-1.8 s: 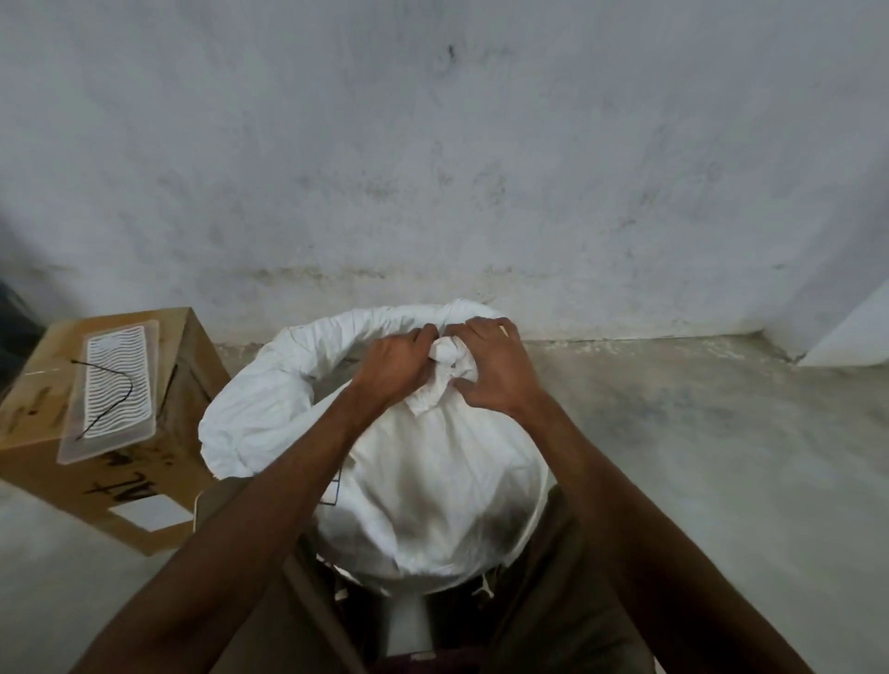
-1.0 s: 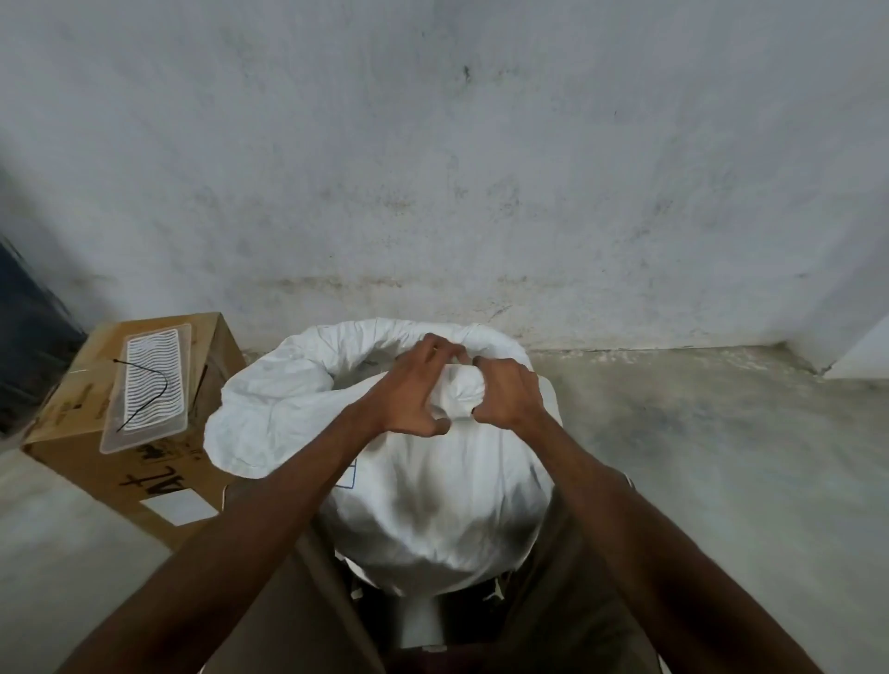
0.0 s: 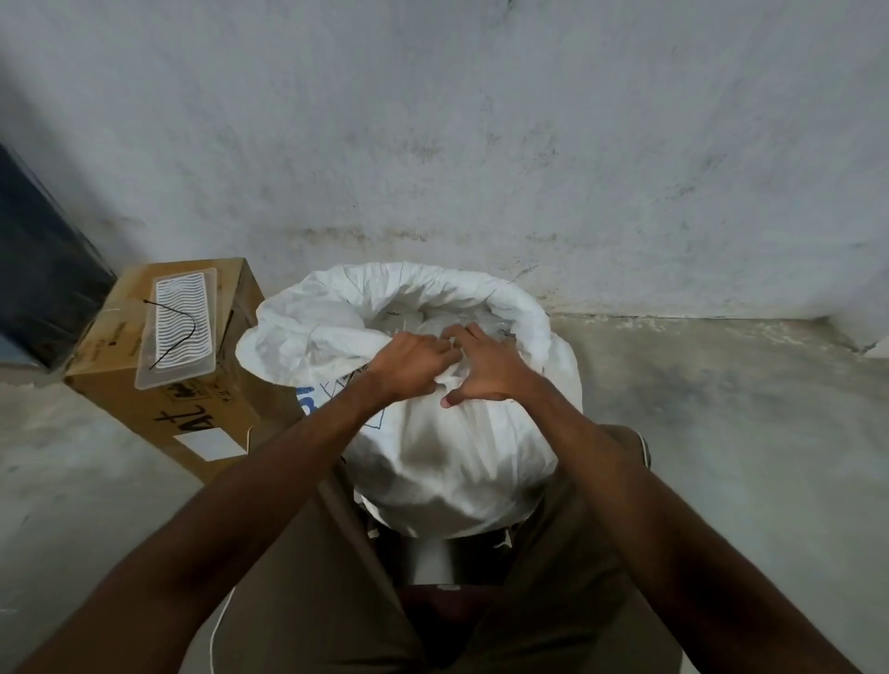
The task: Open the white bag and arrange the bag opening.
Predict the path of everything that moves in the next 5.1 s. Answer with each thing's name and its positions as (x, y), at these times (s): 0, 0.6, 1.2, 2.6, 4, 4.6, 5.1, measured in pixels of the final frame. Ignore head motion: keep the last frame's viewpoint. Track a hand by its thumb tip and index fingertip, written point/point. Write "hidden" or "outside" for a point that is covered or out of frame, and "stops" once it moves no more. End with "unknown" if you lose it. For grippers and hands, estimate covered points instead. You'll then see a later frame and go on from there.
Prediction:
large white woven sack: (431, 399) (427, 399) (418, 395) (438, 381) (454, 387) stops
left hand: (430, 379)/(447, 359) (400, 363)/(406, 365) (362, 374)/(366, 363) (332, 336)/(321, 363) (330, 316)/(343, 324) (343, 313)/(318, 300) (340, 311)/(346, 320)
right hand: (443, 404)/(447, 350) (416, 409)/(437, 362) (390, 407)/(403, 372) (366, 385)/(364, 365) (351, 388)/(354, 367) (345, 379)/(347, 375) (322, 380)/(341, 381)

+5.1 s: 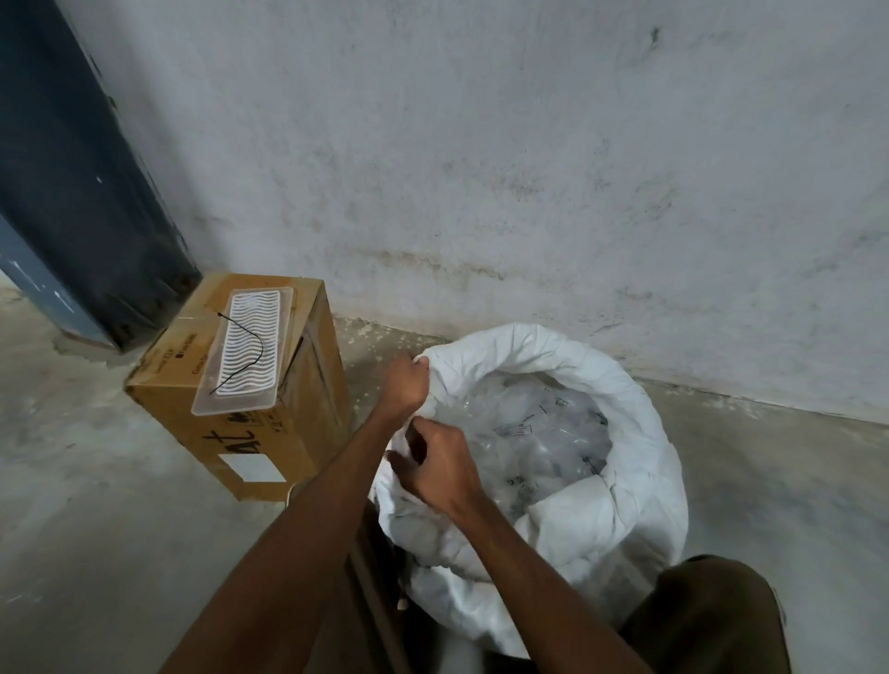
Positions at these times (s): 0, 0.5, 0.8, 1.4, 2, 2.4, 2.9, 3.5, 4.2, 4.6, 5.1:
large white woven sack: (535, 484) (525, 483) (523, 485) (520, 491) (514, 487) (520, 486) (535, 481) (537, 484) (520, 488) (521, 494) (522, 482)
left hand: (418, 362)/(423, 372) (422, 349)/(430, 360) (441, 409)/(431, 364) (450, 404)/(432, 368) (446, 374)/(437, 374) (521, 364)/(516, 350) (513, 337)/(502, 341) (506, 338)/(497, 339) (605, 404)/(613, 393) (644, 447)/(653, 429) (656, 433)/(683, 396)
right hand: (390, 448)/(411, 453) (456, 380)/(448, 342) (461, 378)/(462, 375) (493, 378)/(495, 359) (526, 386)/(527, 346) (541, 381)/(554, 369) (642, 394)/(652, 367) (655, 419)/(667, 416) (621, 446)/(660, 430) (650, 464)/(637, 452) (647, 445)/(633, 459)

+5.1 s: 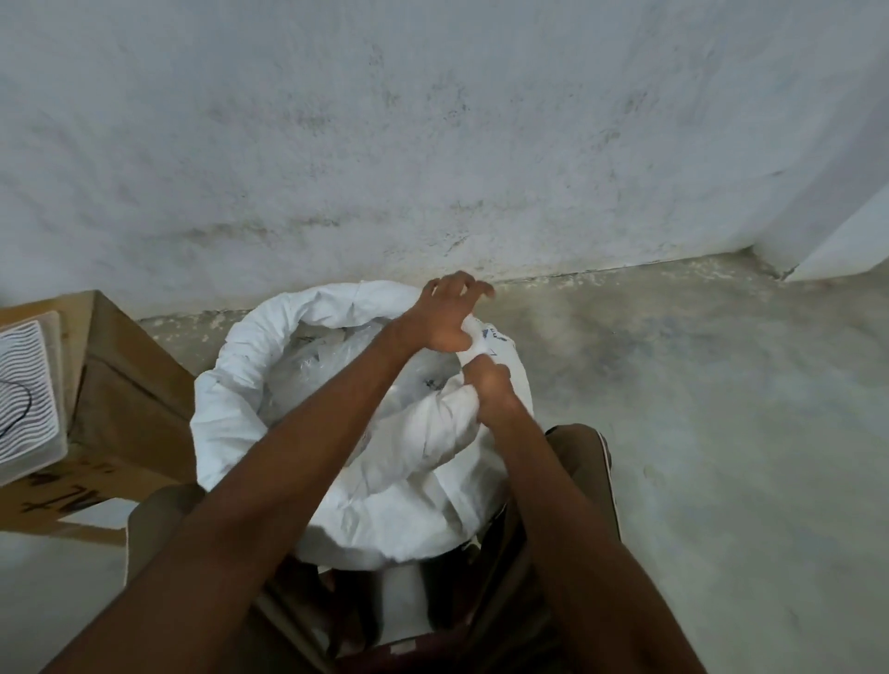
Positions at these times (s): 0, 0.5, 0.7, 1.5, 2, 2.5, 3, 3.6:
large white woven sack: (364, 428) (362, 440) (360, 463) (365, 467) (365, 450) (365, 451) (358, 449) (363, 431)
left hand: (465, 341)/(484, 299) (410, 472)/(412, 425) (405, 483)/(421, 449) (391, 512)/(408, 505) (353, 516)/(362, 491) (324, 535)/(334, 498) (311, 554)/(318, 543) (263, 483)/(262, 471)
right hand: (465, 354)/(461, 369) (435, 394)/(475, 357) (456, 485)/(428, 422) (439, 517)/(425, 471) (398, 549)/(413, 466) (429, 510)/(408, 495) (354, 540)/(355, 519) (320, 551)/(320, 499)

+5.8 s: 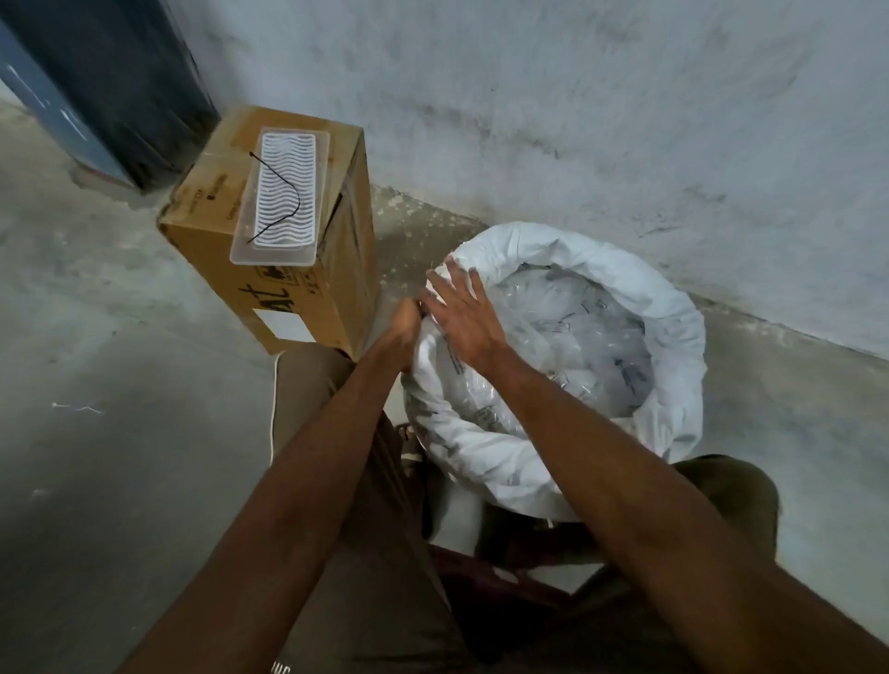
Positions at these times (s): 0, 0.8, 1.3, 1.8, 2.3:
left hand: (428, 298)/(443, 304) (440, 323)/(437, 317) (451, 276)/(446, 274) (490, 284)/(475, 241) (477, 281)/(470, 285)
right hand: (452, 326)/(428, 290) (480, 305)/(454, 259) (465, 294)/(451, 260) (508, 273)/(507, 263) (557, 288)/(563, 274)

